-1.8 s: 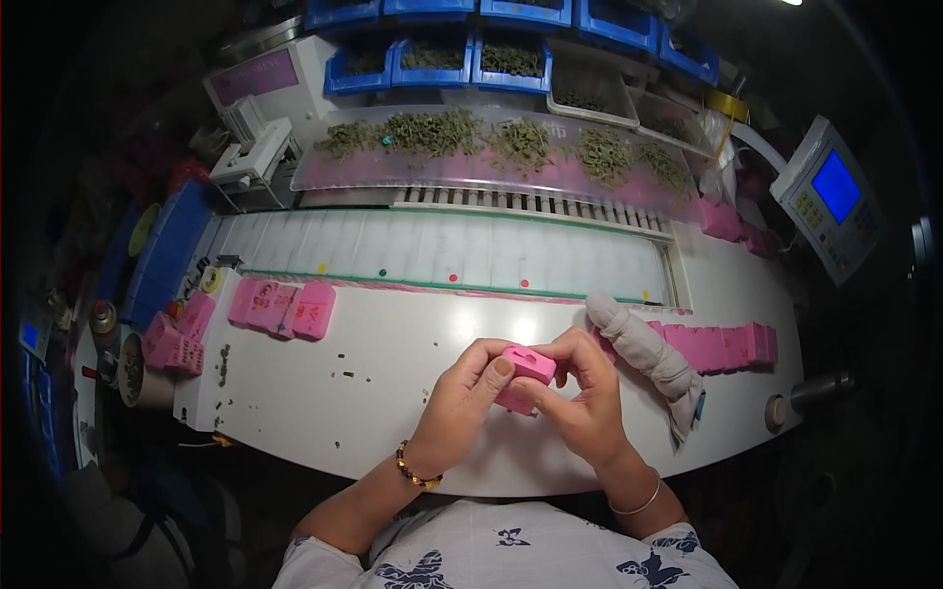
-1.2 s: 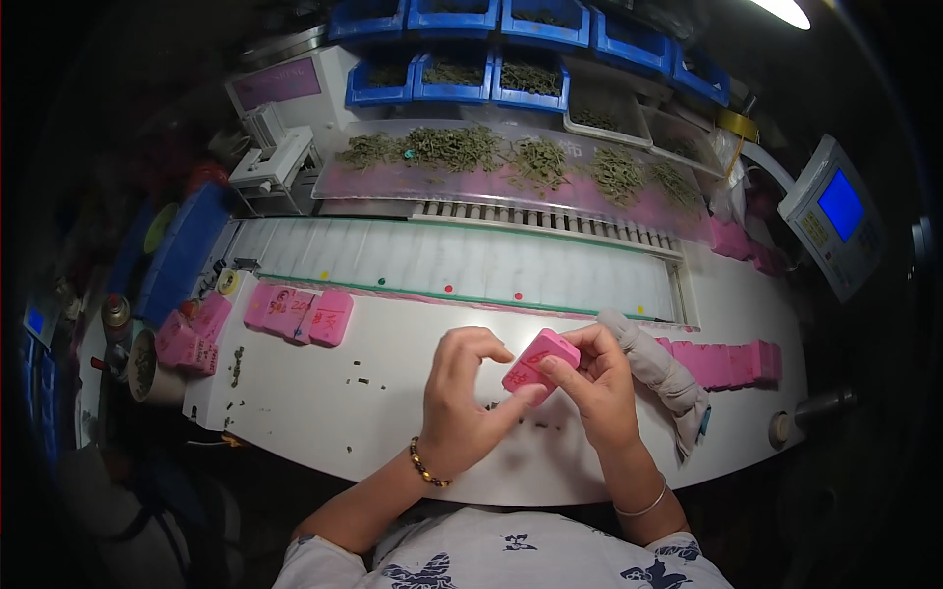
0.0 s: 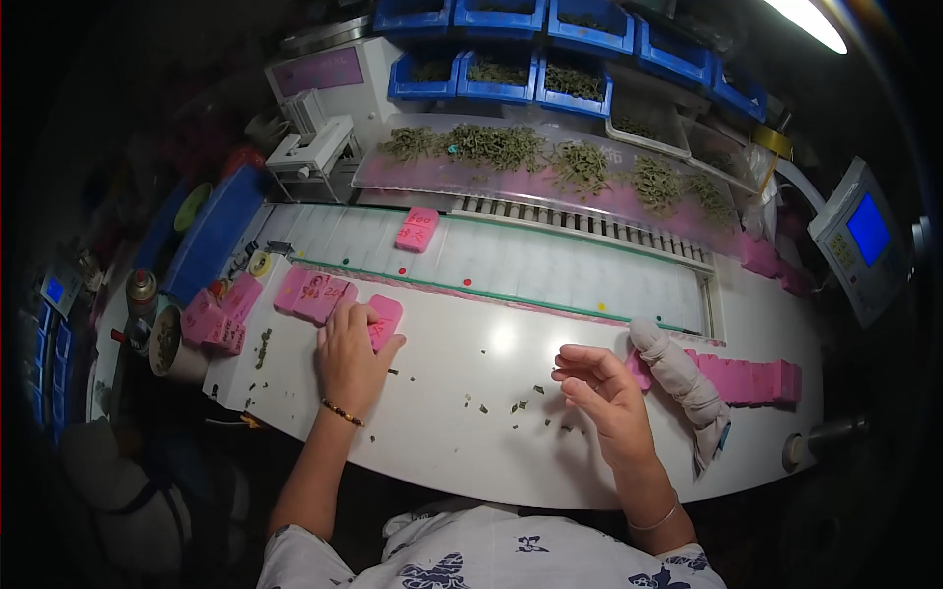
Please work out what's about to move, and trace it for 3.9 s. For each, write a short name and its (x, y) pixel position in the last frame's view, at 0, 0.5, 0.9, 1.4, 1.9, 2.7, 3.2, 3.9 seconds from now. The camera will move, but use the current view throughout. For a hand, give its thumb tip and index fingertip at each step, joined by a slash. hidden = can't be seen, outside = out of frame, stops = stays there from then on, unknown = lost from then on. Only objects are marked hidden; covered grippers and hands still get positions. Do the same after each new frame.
pink rubber mold: (380, 322) (552, 405) (558, 395) (580, 397) (535, 409) (541, 406) (541, 414) (542, 406)
green wax casting sprig: hidden hidden (563, 396) (547, 393) (531, 390) (538, 387) stops
left hand: (395, 339)/(369, 316) (541, 431)/(562, 351) (539, 428)/(549, 348) (564, 405)/(548, 356) (527, 350)/(535, 367) (533, 352)/(536, 372) stops
right hand: (564, 386)/(565, 353) (538, 431)/(552, 366) (561, 424)/(567, 360) (577, 395)/(567, 359) (530, 423)/(557, 353) (568, 388)/(573, 376) (570, 394)/(559, 374) (551, 397)/(565, 387)

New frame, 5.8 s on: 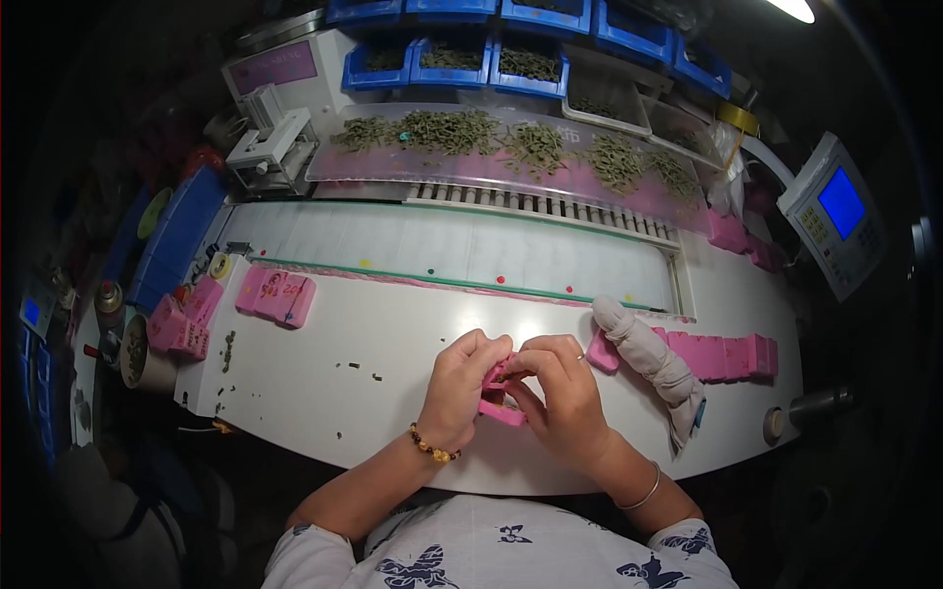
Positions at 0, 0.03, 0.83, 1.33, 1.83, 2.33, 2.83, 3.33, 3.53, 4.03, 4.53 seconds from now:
pink rubber mold: (500, 395) (500, 394) (508, 395) (497, 382) (487, 398) (504, 409) (510, 405) (526, 432) (531, 447) (502, 428) (493, 425)
pink and yellow mold insert: hidden hidden hidden (498, 361) (537, 351) (525, 368) (521, 357) (543, 370) (553, 378) (545, 358) (532, 389)
green wax casting sprig: hidden hidden (507, 379) (506, 386) (541, 351) (528, 363) (538, 346) (550, 334) (544, 334) (523, 357) (523, 372)
left hand: (504, 339)/(490, 365) (503, 339)/(491, 364) (497, 339)/(507, 330) (473, 324)/(486, 317) (491, 330)/(495, 325) (515, 354)/(512, 356) (492, 339)/(499, 344) (523, 379)/(520, 379) (543, 405)/(537, 399) (514, 378)/(509, 367) (510, 375)/(509, 370)
right hand: (513, 383)/(517, 367) (512, 383)/(517, 366) (523, 384)/(533, 375) (519, 397)/(526, 393) (555, 358)/(563, 348) (536, 368)/(541, 355) (548, 346)/(547, 338) (561, 331)/(558, 323) (554, 336)/(551, 327) (535, 360)/(539, 339) (522, 379)/(532, 351)

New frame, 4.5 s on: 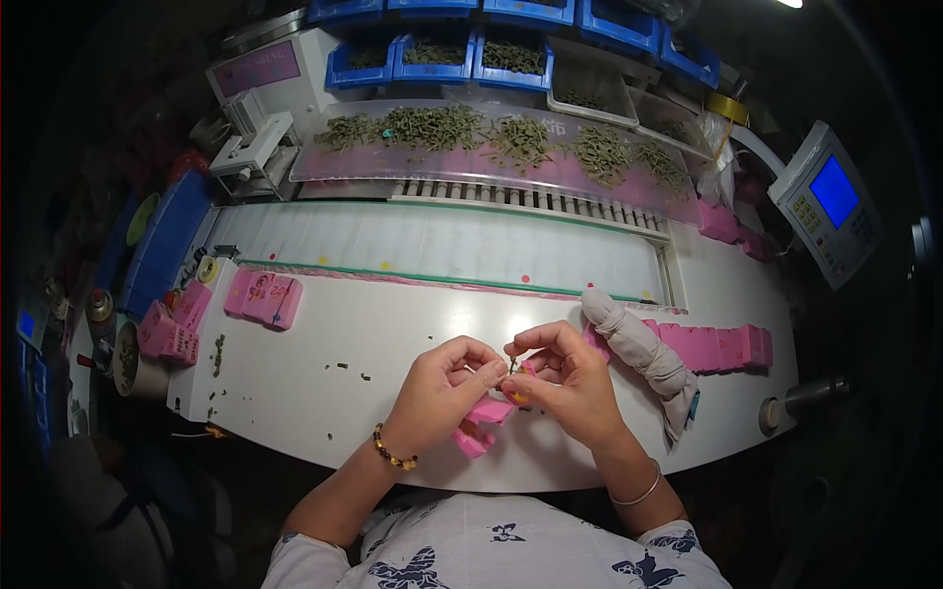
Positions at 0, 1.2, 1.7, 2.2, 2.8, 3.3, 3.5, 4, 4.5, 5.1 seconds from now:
pink rubber mold: (482, 423) (490, 420) (494, 414) (492, 414) (491, 418) (488, 413) (470, 405) (485, 426) stops
pink and yellow mold insert: (520, 386) (511, 355) (516, 354) (563, 377) (543, 386) (540, 386) (568, 364) (553, 370) stops
green wax casting sprig: (511, 368) (501, 364) (507, 353) (502, 358) (512, 371) (509, 372) (530, 349) (519, 354) stops
left hand: (498, 372)/(497, 367) (507, 373)/(502, 361) (510, 363)/(508, 357) (505, 368)/(500, 364) (506, 371)/(505, 365) (494, 364)/(497, 365) (479, 353)/(491, 344) (500, 365)/(503, 351) (499, 386)/(497, 362) (499, 381)/(499, 364)
right hand: (510, 376)/(520, 347) (525, 365)/(529, 351) (527, 363)/(533, 344) (567, 341)/(558, 335) (522, 362)/(518, 359) (522, 360)/(521, 360) (548, 331)/(543, 333) (537, 336)/(530, 337) (539, 339)/(534, 343) (538, 343)/(534, 346)

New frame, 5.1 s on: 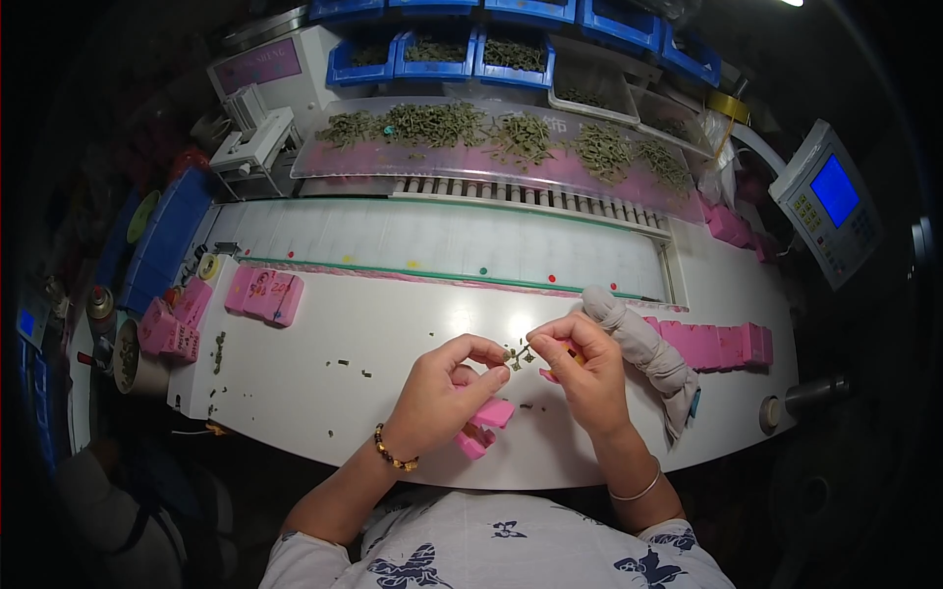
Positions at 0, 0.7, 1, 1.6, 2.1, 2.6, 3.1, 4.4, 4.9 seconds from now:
pink rubber mold: (483, 426) (484, 430) (444, 417) (323, 374) (510, 366) (492, 348) (508, 375) (433, 341) (455, 352)
pink and yellow mold insert: (557, 370) (549, 377) (531, 372) (537, 374) stops
green wax casting sprig: (519, 355) (515, 360) (469, 360) hidden hidden hidden hidden hidden hidden
gray cloth powder pouch: (647, 350) (647, 350) (647, 350) (647, 350) (647, 350) (647, 350) (639, 325) (598, 398) (654, 354)
left hand: (500, 377)/(500, 360) (508, 389)/(506, 366) (454, 370)/(453, 369) (313, 324)/(310, 305) (491, 314)/(531, 332) (472, 287)/(528, 319) (496, 315)/(541, 343) (382, 298)/(430, 277) (415, 296)/(463, 311)
right hand: (539, 339)/(535, 342) (532, 343)/(526, 345) (514, 356)/(506, 350) (541, 365)/(536, 344) (514, 406)/(495, 377) (514, 418)/(495, 395) (641, 347)/(629, 297) (573, 397)/(545, 366) (592, 357)/(588, 311)

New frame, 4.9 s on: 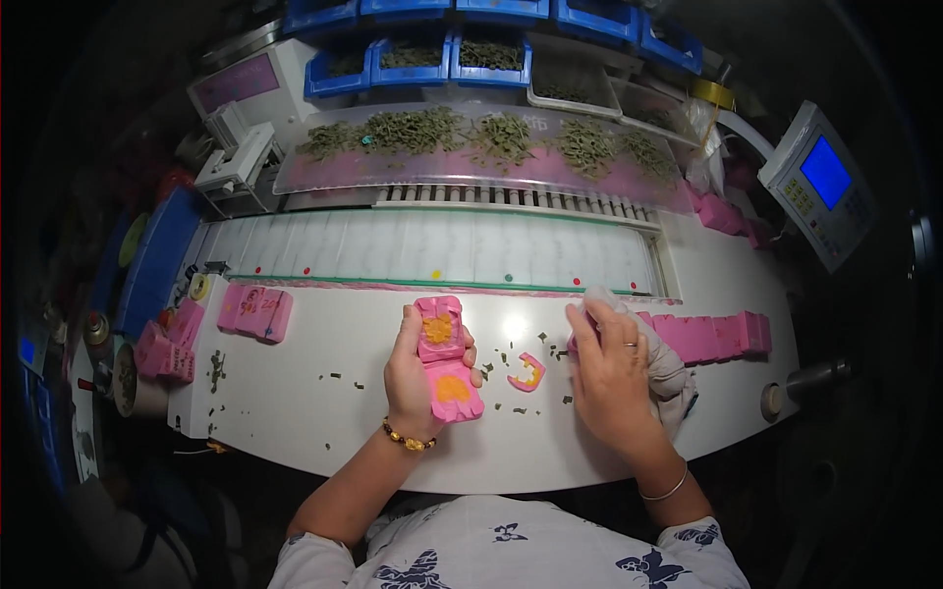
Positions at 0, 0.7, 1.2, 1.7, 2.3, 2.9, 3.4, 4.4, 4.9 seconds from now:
pink rubber mold: (446, 359) (467, 372) (493, 389) (505, 395) (525, 374) (520, 381) (522, 377) (532, 390) (523, 400)
pink and yellow mold insert: (526, 375) (522, 372) (491, 359) (503, 366) (521, 365) (515, 372) (519, 367) (529, 371) (524, 384)
left hand: (403, 306)/(452, 317) (428, 316)/(477, 332) (455, 329)/(507, 353) (472, 336)/(515, 352) (506, 351)/(514, 334) (494, 358)/(508, 345) (505, 354)/(509, 338) (506, 382)/(503, 342) (491, 370)/(499, 350)
right hand: (586, 356)/(579, 311) (539, 366)/(540, 355) (513, 369)/(519, 355) (511, 369)/(513, 353) (531, 355)/(530, 350) (526, 367)/(526, 361) (531, 366)/(531, 355) (513, 373)/(514, 358) (510, 387)/(509, 370)

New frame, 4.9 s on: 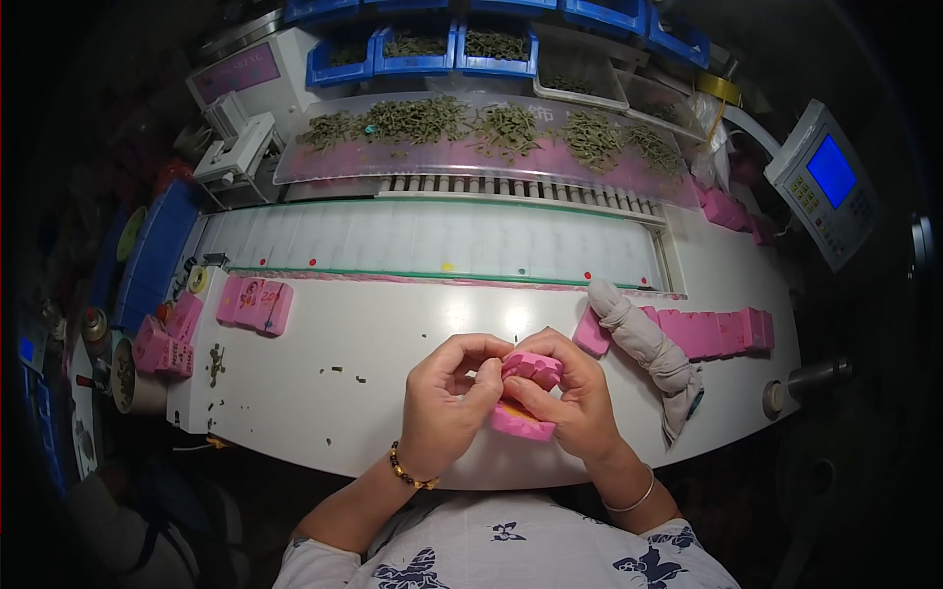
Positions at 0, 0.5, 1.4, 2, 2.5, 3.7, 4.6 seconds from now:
pink and yellow mold insert: (529, 380) (523, 385) (513, 394) (536, 393) (537, 394) (538, 398) (526, 402)
left hand: (495, 365)/(503, 345) (504, 366)/(501, 357) (505, 363)/(502, 359) (524, 385)/(515, 355) (523, 383)/(518, 370) (516, 391)/(525, 378) (518, 379)/(503, 355)
right hand: (514, 382)/(513, 365) (506, 387)/(514, 372) (516, 366)/(514, 367) (537, 358)/(531, 368) (545, 355)/(539, 367) (548, 356)/(545, 374) (539, 367)/(529, 372)

